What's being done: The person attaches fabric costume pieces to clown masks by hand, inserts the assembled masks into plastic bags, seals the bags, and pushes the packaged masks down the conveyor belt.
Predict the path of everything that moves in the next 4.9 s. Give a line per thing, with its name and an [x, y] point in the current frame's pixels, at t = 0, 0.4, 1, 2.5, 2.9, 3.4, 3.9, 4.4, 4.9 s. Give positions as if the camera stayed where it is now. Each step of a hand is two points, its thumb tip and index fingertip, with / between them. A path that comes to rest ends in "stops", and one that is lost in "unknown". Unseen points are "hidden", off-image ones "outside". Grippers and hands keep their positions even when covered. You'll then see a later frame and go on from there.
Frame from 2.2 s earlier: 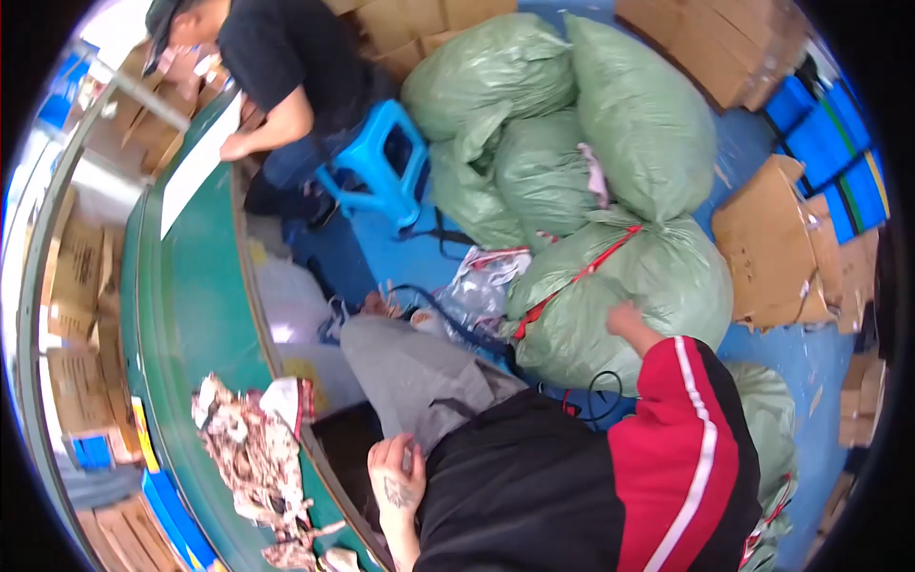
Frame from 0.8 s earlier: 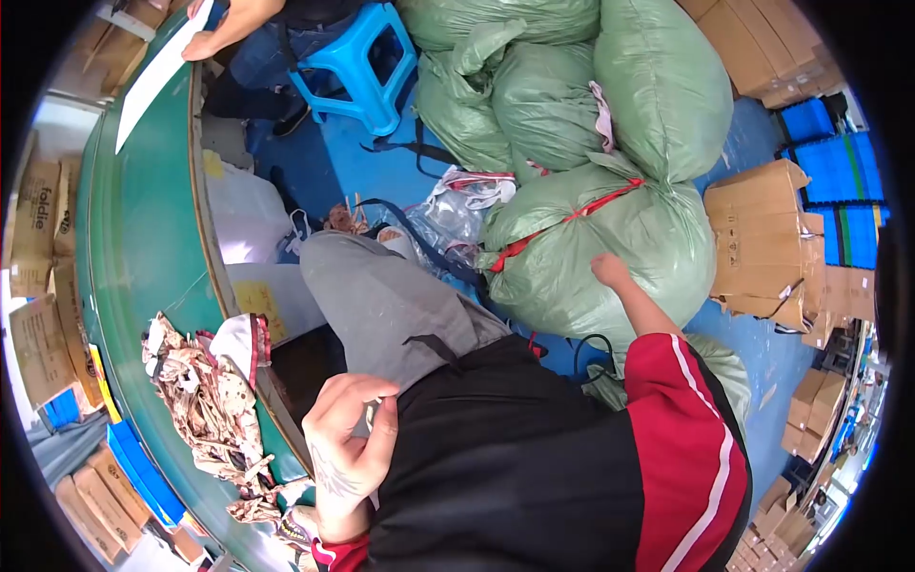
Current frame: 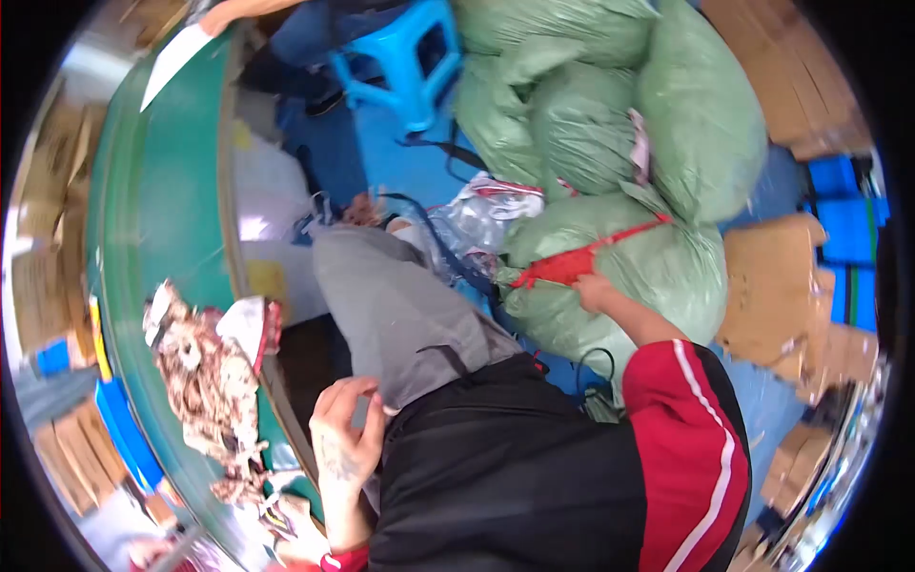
blood-spattered cream fabric collar with red trim: [240, 343] [240, 343] [234, 371] [130, 322] [33, 401] [183, 482] [299, 512] [344, 505] [297, 522]
left hand: [373, 395]/[371, 385] [317, 421]/[305, 411] [256, 418]/[231, 416] [260, 426]/[230, 427] [255, 443]/[219, 445] [257, 527]/[237, 518] [302, 539]/[294, 542] [340, 545]/[328, 543] outside
right hand: [584, 302]/[575, 288] [527, 262]/[522, 255] [224, 345]/[203, 343] [42, 318]/[38, 326] unknown

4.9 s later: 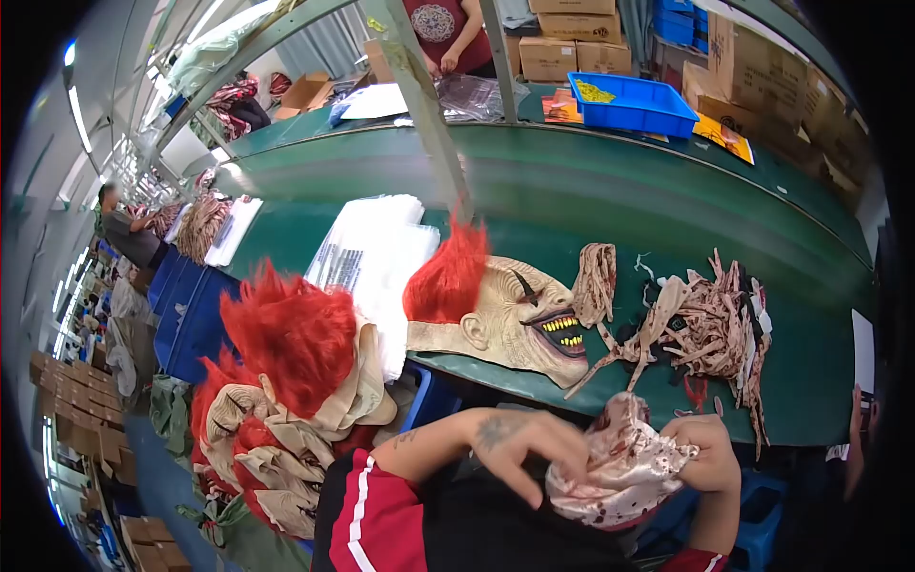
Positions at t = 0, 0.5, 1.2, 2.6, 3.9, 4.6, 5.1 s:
blood-spattered cream fabric collar with red trim: [618, 469] [596, 466] [596, 476] [611, 404] [602, 413] [685, 386] [670, 395]
left hand: [548, 499]/[587, 475] [599, 451]/[607, 437] [547, 490]/[564, 470] [553, 410]/[547, 378] [575, 527]/[589, 515] [594, 395]/[605, 384] [590, 425]/[637, 365]
right hand: [663, 465]/[672, 458] [650, 470]/[651, 449] [633, 505]/[637, 478] [643, 484]/[646, 465] [643, 484]/[647, 471] [724, 429]/[738, 402] [710, 443]/[716, 393]

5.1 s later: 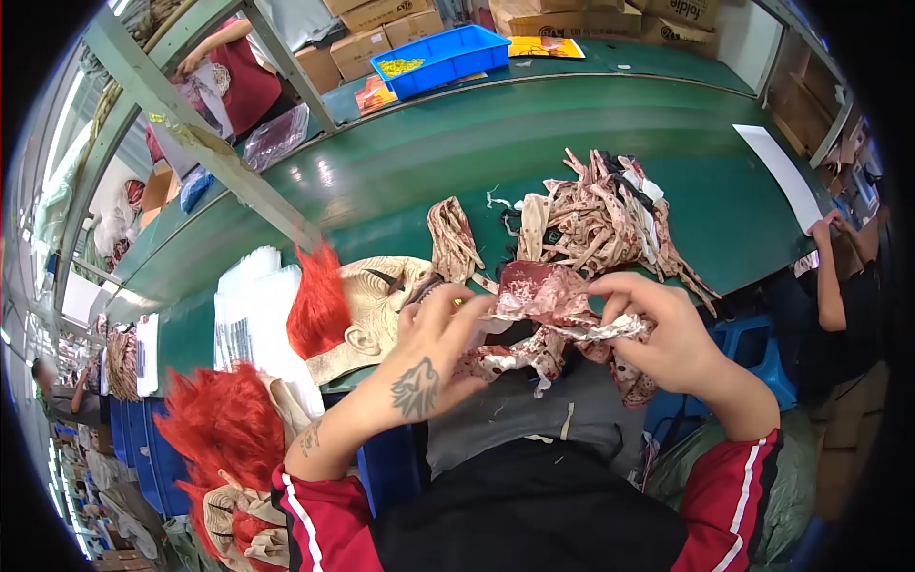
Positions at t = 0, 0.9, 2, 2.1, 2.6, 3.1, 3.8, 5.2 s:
blood-spattered cream fabric collar with red trim: [546, 315] [517, 304] [520, 311] [521, 311] [524, 400] [385, 326] [393, 311] [372, 335]
small bunch of stained beige fabric strips: [453, 239] [453, 239] [453, 239] [453, 239] [453, 239] [453, 239] [457, 247] [398, 314]
left hand: [483, 381]/[493, 303] [501, 315]/[494, 304] [485, 317]/[495, 308] [485, 319]/[492, 307] [518, 429]/[495, 345] [382, 281]/[355, 279] [387, 270]/[361, 277] [375, 269]/[363, 270]
right hand: [624, 339]/[597, 288] [524, 378]/[525, 337] [484, 401]/[496, 357] [486, 395]/[500, 353] [522, 393]/[499, 331] [398, 276]/[391, 250] [440, 236]/[453, 221] [384, 282]/[387, 275]

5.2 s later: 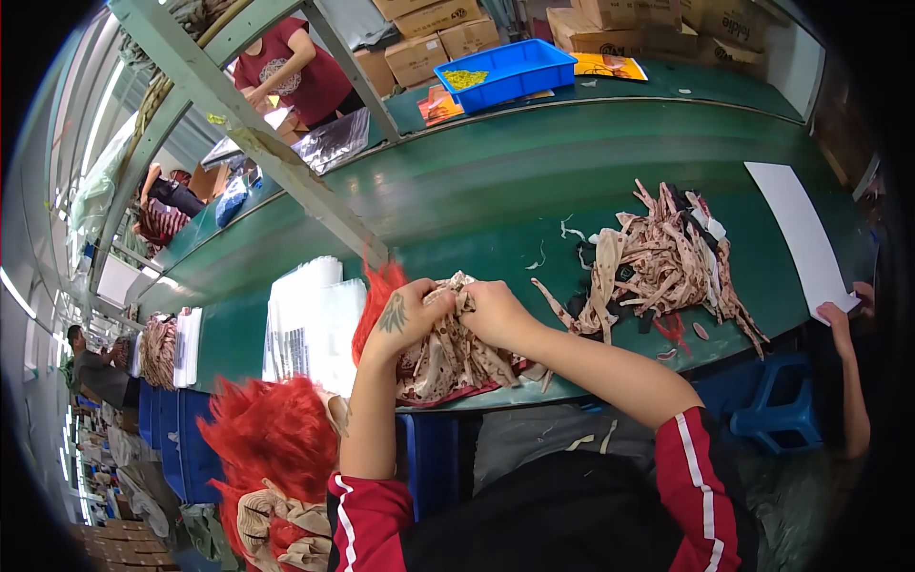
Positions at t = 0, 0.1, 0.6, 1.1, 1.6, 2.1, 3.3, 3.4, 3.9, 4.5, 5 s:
blood-spattered cream fabric collar with red trim: [446, 365] [445, 365] [455, 368] [451, 374] [461, 364] [459, 353] [445, 351] [446, 350] [449, 341] [433, 346] [450, 374]
small bunch of stained beige fabric strips: [472, 343] [470, 347] [480, 347] [474, 352] [469, 332] [469, 325] [481, 327] [481, 328] [471, 332] [452, 329] [471, 360]
left hand: [455, 300]/[439, 297] [465, 322]/[446, 297] [461, 342]/[453, 308] [456, 325]/[442, 282] [447, 315]/[429, 293] [424, 322]/[414, 265] [411, 313]/[424, 284] [413, 312]/[425, 284] [417, 307]/[431, 282] [390, 322]/[399, 285] [430, 332]/[438, 300]
right hand: [463, 312]/[465, 305] [458, 320]/[460, 311] [460, 316]/[460, 257] [450, 320]/[445, 299] [459, 301]/[456, 298] [461, 294]/[458, 290] [530, 337]/[531, 341] [533, 335]/[534, 335] [493, 382]/[498, 339] [510, 404]/[512, 349] [460, 354]/[448, 235]

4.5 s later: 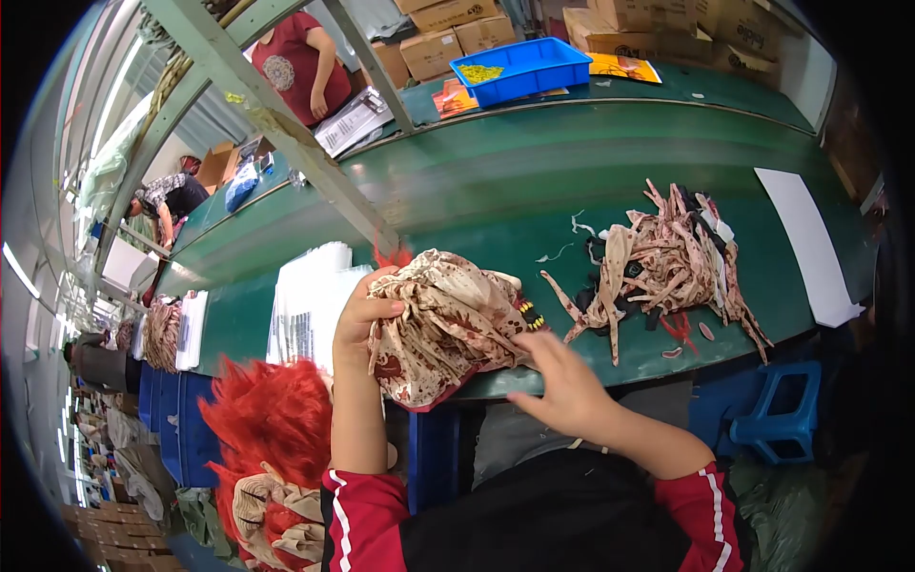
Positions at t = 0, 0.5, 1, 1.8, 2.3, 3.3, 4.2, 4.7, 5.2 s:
blood-spattered cream fabric collar with red trim: [440, 332] [457, 360] [472, 325] [472, 330] [446, 324] [484, 309] [465, 310] stops
small bunch of stained beige fabric strips: [460, 315] [479, 346] [485, 317] hidden hidden hidden hidden hidden hidden
clown mask with red hair: [274, 420] [274, 420] [274, 420] [274, 420] [274, 420] [274, 420] [272, 427] [294, 472] [295, 465]
left hand: [400, 305]/[410, 269] [439, 315]/[449, 284] [460, 282]/[424, 253] [450, 334]/[395, 277] [406, 325]/[401, 296] [492, 327]/[465, 275] [344, 358]/[320, 351] [271, 470]/[257, 466] [285, 476]/[253, 459]
right hand: [516, 392]/[521, 337] [469, 336]/[462, 219] [481, 278]/[480, 263] [476, 283]/[477, 249] [488, 300]/[489, 287] [511, 338]/[490, 307] [609, 317]/[607, 313] stops

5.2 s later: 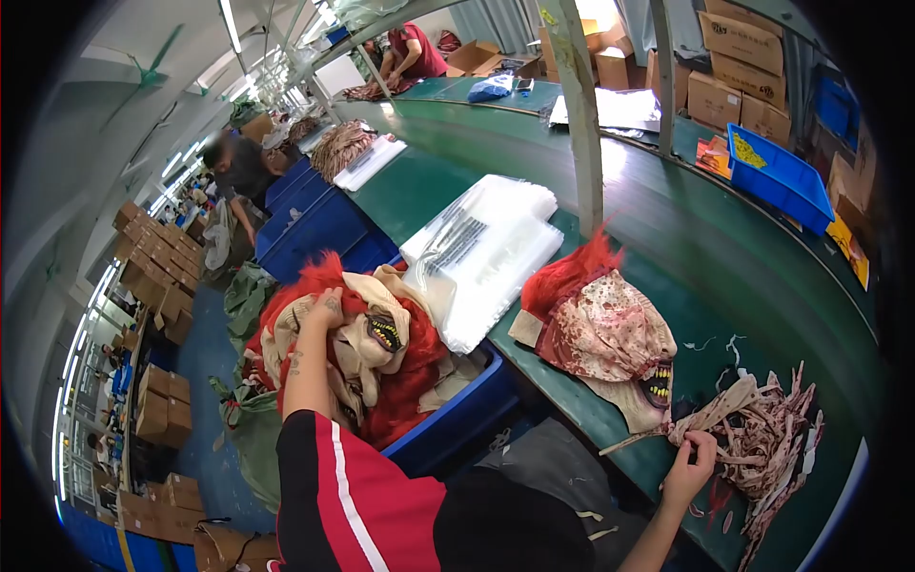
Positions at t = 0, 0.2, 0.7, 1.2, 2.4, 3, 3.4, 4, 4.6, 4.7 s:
clown mask with red hair: [369, 322] [369, 316] [377, 306] [314, 306] [317, 326] stops
clear plastic bag: hidden hidden hidden hidden hidden hidden hidden [473, 242] [445, 206] [437, 187]
left hand: [352, 323]/[339, 290] [349, 311]/[337, 287] [381, 282]/[379, 252] [274, 297]/[271, 277] [294, 455]/[379, 229] [255, 494]/[326, 341] [220, 505]/[173, 357] [505, 267]/[498, 237] [415, 179]/[429, 172] [403, 159]/[418, 150]

